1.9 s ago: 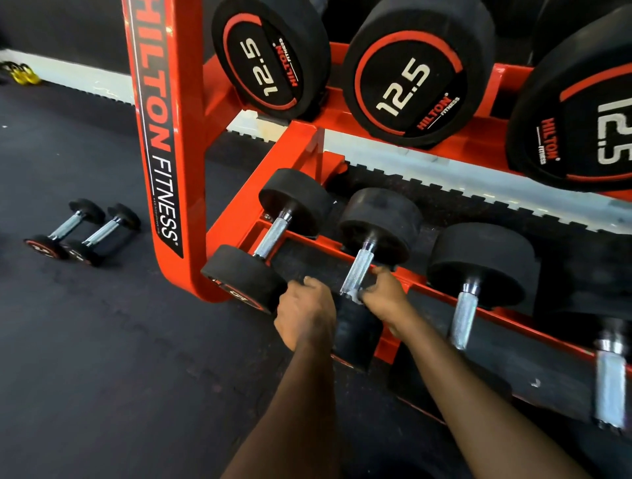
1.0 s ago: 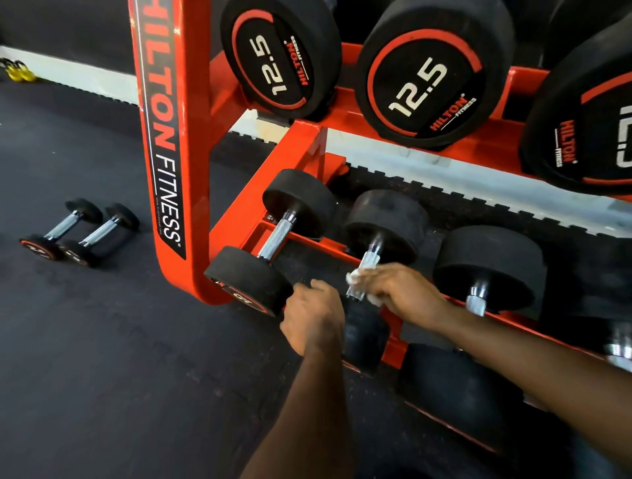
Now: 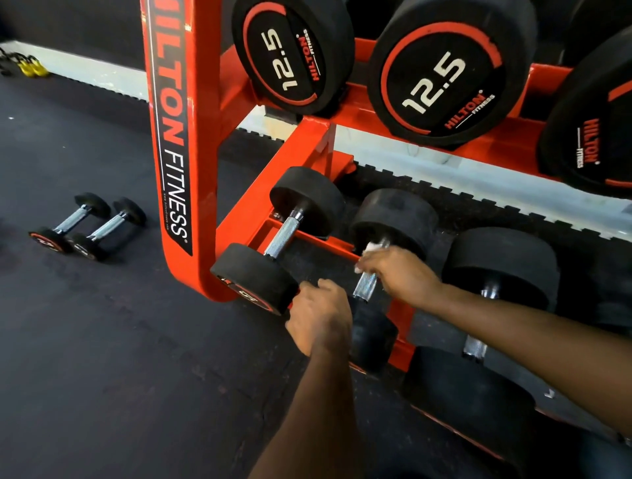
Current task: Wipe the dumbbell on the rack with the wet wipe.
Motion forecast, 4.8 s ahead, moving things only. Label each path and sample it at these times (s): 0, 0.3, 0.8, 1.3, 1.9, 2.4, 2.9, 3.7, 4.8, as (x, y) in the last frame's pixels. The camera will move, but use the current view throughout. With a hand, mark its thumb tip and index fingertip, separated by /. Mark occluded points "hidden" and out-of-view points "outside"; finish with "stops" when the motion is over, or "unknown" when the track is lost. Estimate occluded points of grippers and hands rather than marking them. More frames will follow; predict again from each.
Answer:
white wet wipe: (372, 250) (369, 251) (374, 248) (373, 278) (371, 282) (378, 296) (465, 337) (471, 342) hidden
left hand: (318, 278)/(317, 289) (319, 279)/(316, 290) (320, 278)/(318, 290) (320, 280)/(314, 291) (319, 280)/(315, 291) (323, 276)/(315, 289) (364, 305)/(369, 290) (433, 343)/(426, 352) (435, 343)/(430, 349)
right hand: (380, 276)/(358, 271) (371, 271)/(361, 273) (382, 269)/(362, 256) (377, 279)/(365, 272) (376, 277)/(365, 270) (372, 297)/(367, 299) (489, 350)/(472, 320) (504, 365)/(474, 365) (468, 348)/(453, 358)

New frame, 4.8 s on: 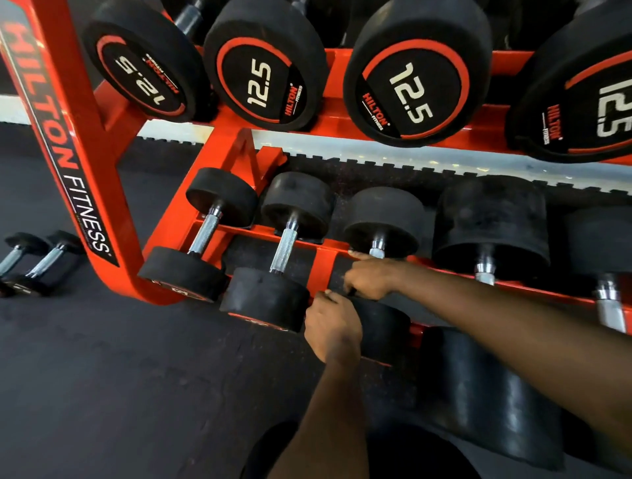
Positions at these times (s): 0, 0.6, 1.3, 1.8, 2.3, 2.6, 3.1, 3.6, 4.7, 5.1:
white wet wipe: hidden (381, 296) (380, 297) (376, 296) (372, 270) (361, 276) (359, 280) (369, 251) stops
right hand: (363, 290)/(356, 301) (380, 293)/(375, 295) (381, 300)/(375, 302) (382, 298)/(384, 297) (383, 265)/(369, 263) (388, 280)/(364, 278) (372, 295)/(359, 296) (379, 266)/(367, 266) (362, 238)/(362, 244) (367, 237)/(366, 245)

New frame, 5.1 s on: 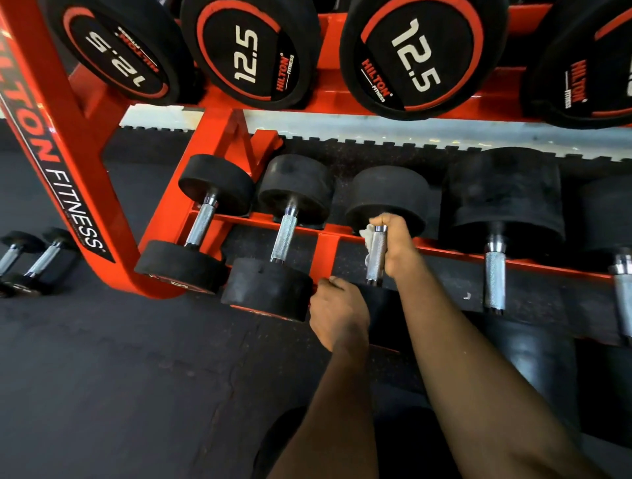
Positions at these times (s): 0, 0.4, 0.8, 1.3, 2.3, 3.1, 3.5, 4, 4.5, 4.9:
white wet wipe: (368, 237) (367, 242) (394, 229) (388, 252) (509, 300) (509, 282) (494, 299) (488, 295) (482, 285) (489, 253)
left hand: (330, 276)/(336, 287) (330, 277)/(335, 286) (330, 277)/(337, 287) (330, 277)/(336, 286) (467, 298)/(463, 302) (462, 296)/(461, 300) (464, 298)/(463, 304) (462, 297)/(460, 300) (464, 297)/(462, 302) (464, 298)/(463, 305)
right hand: (371, 220)/(369, 229) (369, 228)/(365, 237) (359, 227)/(362, 230) (364, 270)/(378, 261) (508, 311)/(509, 314) (521, 281)/(504, 274) (507, 300)/(493, 300) (493, 300)/(485, 301) (501, 301)/(478, 303) (511, 270)/(484, 260)

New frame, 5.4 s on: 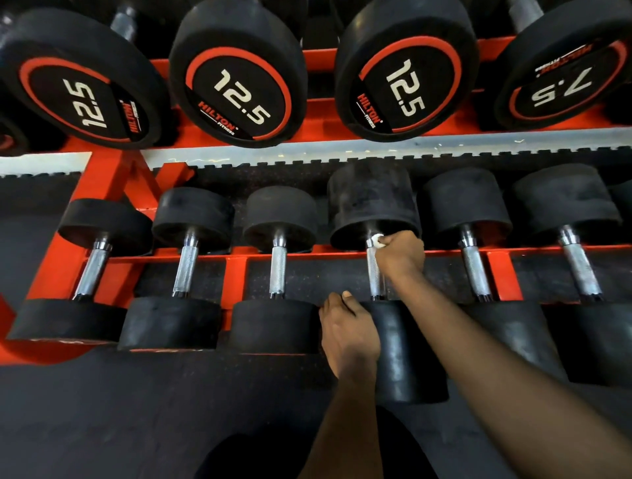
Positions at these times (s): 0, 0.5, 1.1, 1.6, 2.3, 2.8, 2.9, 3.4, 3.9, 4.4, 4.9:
white wet wipe: (377, 241) (381, 244) (380, 249) (378, 248) (373, 261) (381, 283) (388, 294) (424, 285) (549, 331) (509, 249) (471, 241)
left hand: (344, 292)/(349, 298) (343, 293)/(348, 300) (344, 293)/(349, 299) (344, 291)/(350, 299) (345, 293)/(347, 296) (344, 293)/(348, 298) (343, 291)/(348, 298) (358, 292)/(356, 288) (417, 291)/(418, 282) (456, 227)/(485, 202) (438, 226)/(490, 208)
right hand: (379, 244)/(383, 242) (383, 249)/(388, 250) (384, 247)/(381, 251) (384, 240)/(381, 251) (378, 254)/(369, 262) (378, 277)/(367, 284) (379, 276)/(378, 282) (422, 284)/(426, 279) (558, 328)/(542, 315) (516, 252)/(508, 247) (469, 243)/(483, 241)

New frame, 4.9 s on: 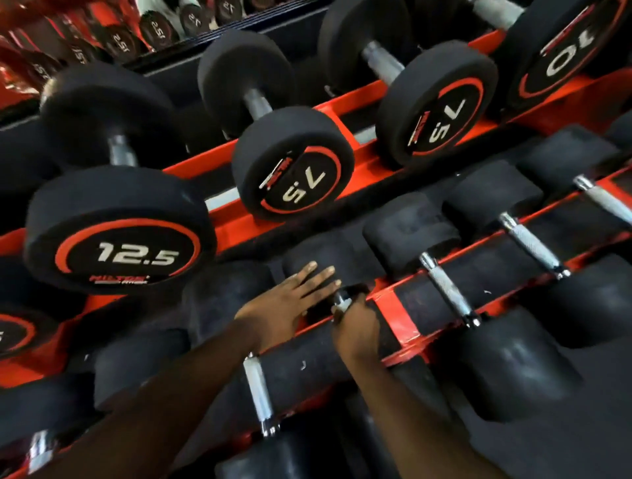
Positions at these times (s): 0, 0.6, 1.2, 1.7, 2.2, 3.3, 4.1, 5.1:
white wet wipe: (342, 308) hidden hidden hidden hidden (332, 313) (347, 329) (335, 344)
right hand: (340, 312)/(353, 302) (332, 323)/(344, 313) (330, 327)/(350, 311) (331, 322)/(346, 313) (351, 323)/(350, 322) (349, 324)/(342, 322) (340, 340)/(342, 338) (339, 333)/(343, 333)

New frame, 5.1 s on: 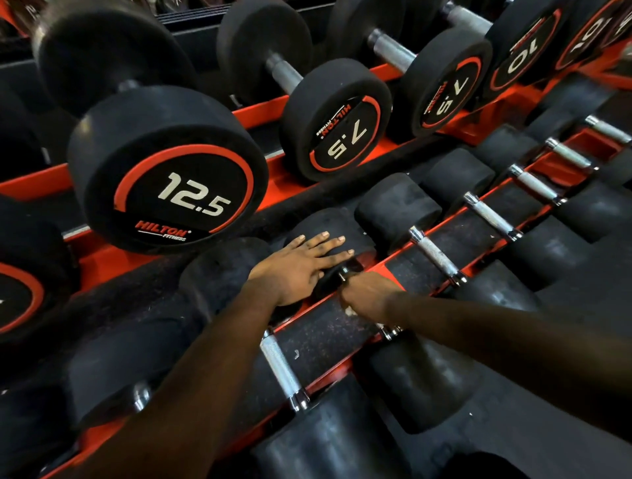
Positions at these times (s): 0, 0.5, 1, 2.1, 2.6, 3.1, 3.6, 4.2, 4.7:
white wet wipe: (351, 310) (375, 342) hidden (360, 294) (438, 231) hidden hidden hidden (425, 228)
left hand: (320, 271)/(351, 247) (319, 271)/(350, 246) (320, 272)/(350, 247) (323, 274)/(351, 248) (389, 237)/(412, 208) (385, 233)/(412, 207) stops
right hand: (354, 298)/(355, 300) (373, 324)/(366, 319) (385, 310)/(384, 306) (362, 284)/(372, 286) (444, 227)/(441, 228) (415, 245)/(424, 236) (392, 239)/(420, 231) (406, 241)/(415, 239) (380, 255)/(424, 230)

